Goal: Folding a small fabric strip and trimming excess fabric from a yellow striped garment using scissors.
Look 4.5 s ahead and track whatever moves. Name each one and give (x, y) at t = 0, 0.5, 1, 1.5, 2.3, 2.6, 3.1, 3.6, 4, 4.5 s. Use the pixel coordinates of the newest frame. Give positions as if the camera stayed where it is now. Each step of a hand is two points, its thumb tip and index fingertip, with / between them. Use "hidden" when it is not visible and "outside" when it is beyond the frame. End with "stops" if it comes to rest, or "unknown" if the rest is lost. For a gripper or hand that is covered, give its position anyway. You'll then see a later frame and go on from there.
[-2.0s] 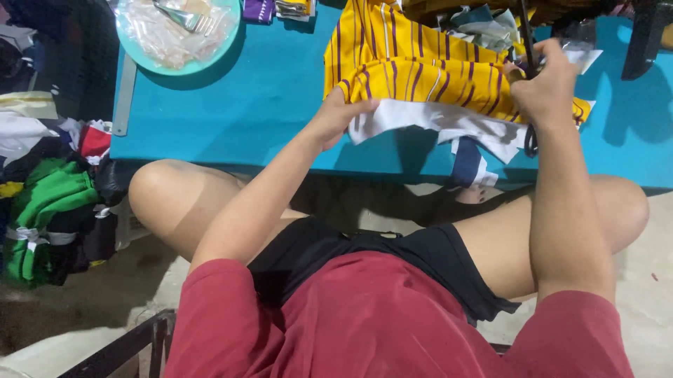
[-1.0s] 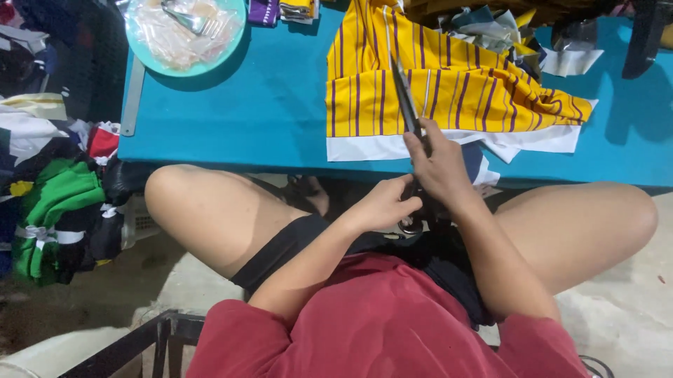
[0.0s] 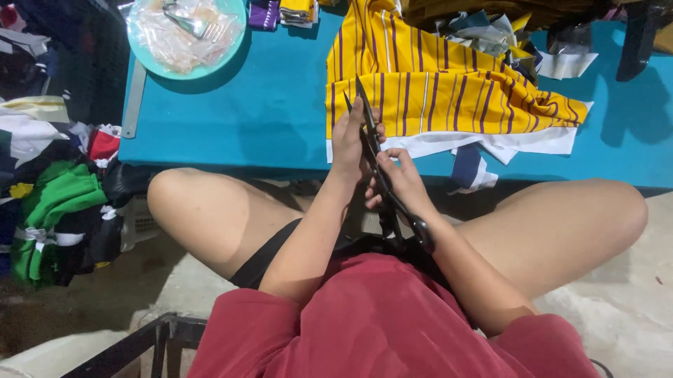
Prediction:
yellow striped garment: (437, 90) (437, 90) (437, 90) (435, 90) (433, 88) (431, 91) (429, 86) (427, 86) (429, 80) (430, 87)
large black scissors: (379, 168) (369, 152) (414, 131) (484, 85) (490, 90) (479, 92) (529, 59) (522, 65) (545, 46) (535, 83)
left hand: (355, 99)/(370, 113) (354, 76)/(354, 85) (373, 73)/(374, 78) (354, 119)/(347, 121) (377, 119)/(381, 110) (370, 133)/(378, 130) (365, 120)/(374, 126) (375, 130)/(382, 108) (376, 129)/(382, 104) (382, 135)/(398, 120)
right hand: (380, 153)/(377, 156) (393, 170)/(369, 174) (401, 182)/(412, 146) (479, 128)/(497, 99) (484, 137)/(511, 104) (488, 137)/(502, 104) (521, 116)/(547, 75) (496, 111)/(533, 85) (530, 103)/(556, 68) (507, 125)/(517, 106)

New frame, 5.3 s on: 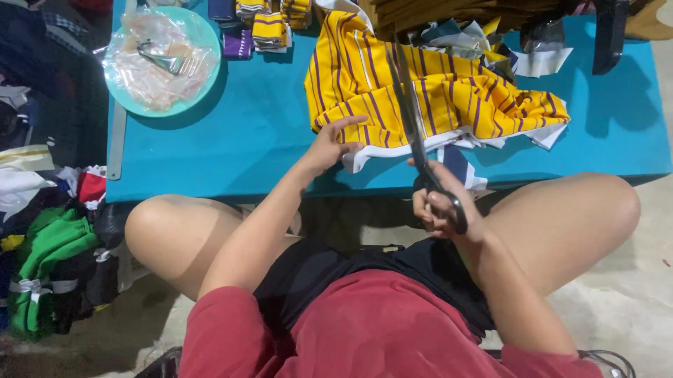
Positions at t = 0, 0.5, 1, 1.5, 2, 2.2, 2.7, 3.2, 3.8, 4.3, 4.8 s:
yellow striped garment: (429, 94) (416, 97) stops
large black scissors: (416, 145) (401, 192) (387, 206) (377, 197) stops
left hand: (364, 146)/(370, 120) (358, 131)/(362, 100) (359, 143)/(356, 100) (360, 159)/(360, 103) (360, 156)/(357, 102) (360, 157)/(358, 104) (356, 134)/(362, 113) (366, 159)/(361, 106) (368, 162)/(358, 105) (367, 163)/(357, 105) (360, 145)/(357, 101)
right hand: (431, 196)/(407, 162) (429, 238)/(400, 208) (414, 249)/(386, 226) (389, 243)/(372, 213) (379, 244)/(372, 213) stops

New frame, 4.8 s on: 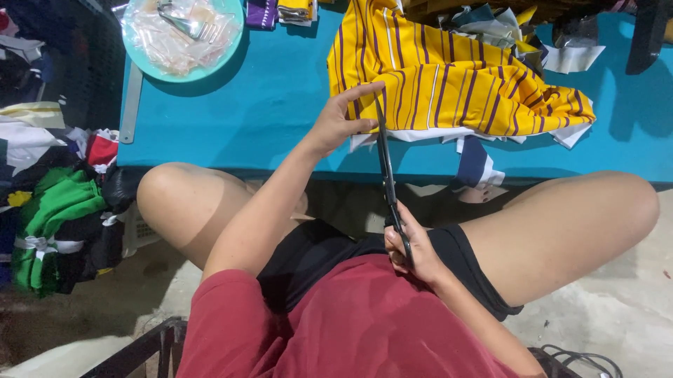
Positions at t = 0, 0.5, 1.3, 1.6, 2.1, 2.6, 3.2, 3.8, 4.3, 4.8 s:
left hand: (380, 127)/(382, 81) (386, 145)/(382, 83) (380, 127)/(384, 87) (380, 137)/(381, 82) (384, 146)/(379, 83) (387, 140)/(382, 84) (381, 143)/(379, 85) (386, 141)/(382, 88) (383, 141)/(381, 88) (377, 118)/(379, 90)

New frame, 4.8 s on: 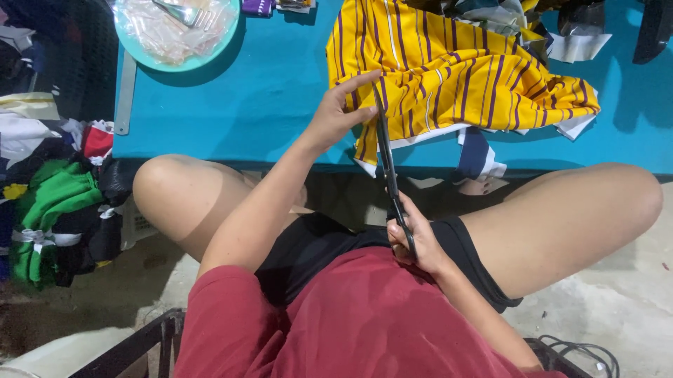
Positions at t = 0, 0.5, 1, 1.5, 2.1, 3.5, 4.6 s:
left hand: (378, 109)/(381, 79) (387, 132)/(384, 75) (388, 131)/(383, 75) (377, 108)/(381, 79) (390, 131)/(382, 75) stops

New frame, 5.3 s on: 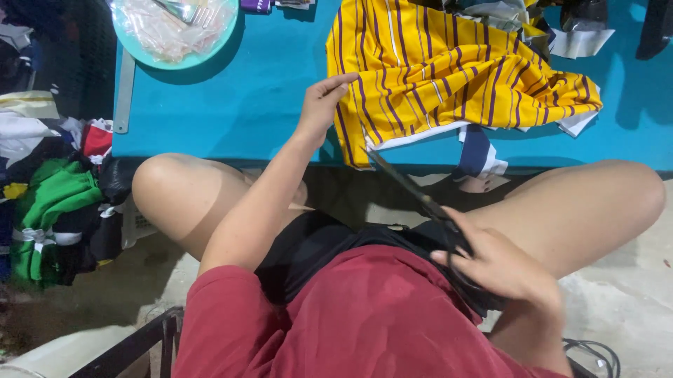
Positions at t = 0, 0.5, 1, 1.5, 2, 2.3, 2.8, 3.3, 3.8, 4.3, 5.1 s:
large black scissors: (429, 206) (482, 129) (454, 69) (536, 20) (533, 24) (537, 18) (498, 40) (481, 47) (530, 38) (448, 61) (459, 58)
left hand: (346, 84)/(357, 78) (354, 97)/(367, 94) (356, 103)/(366, 88) (317, 79)/(326, 64) outside (356, 65)/(330, 43) (337, 58)/(323, 55) (340, 11)/(329, 20) (366, 75)/(345, 76) (363, 68)/(353, 58) (357, 94)/(375, 82)
right hand: (433, 252)/(430, 206) (500, 193)/(513, 139) (475, 108)/(475, 71) (549, 76)/(560, 31) (538, 74)/(553, 28) (528, 64)/(553, 28) (492, 87)/(517, 50) (492, 92)/(498, 55) (495, 90)/(521, 53) (442, 117)/(460, 83) (465, 96)/(451, 72)

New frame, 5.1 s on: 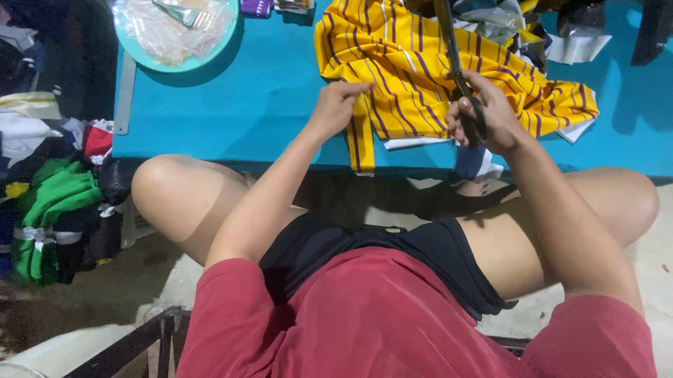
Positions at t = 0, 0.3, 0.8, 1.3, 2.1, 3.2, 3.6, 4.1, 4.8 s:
large black scissors: (454, 61) (423, 73) (417, 106) (415, 125) (385, 137) stops
left hand: (354, 96)/(372, 84) (364, 72)/(375, 58) (359, 69)/(369, 56) (353, 69)/(355, 48) (363, 80)/(354, 31) (369, 91)/(359, 31) (365, 73)/(360, 31) (369, 86)/(362, 32) (370, 88)/(355, 24)
right hand: (460, 99)/(447, 75) (469, 100)/(409, 87) (449, 133)/(405, 125) (458, 144)/(410, 146) (406, 171)/(375, 156) (386, 183)/(369, 157) (389, 182)/(371, 151) (392, 186)/(372, 151) (387, 182)/(372, 152)

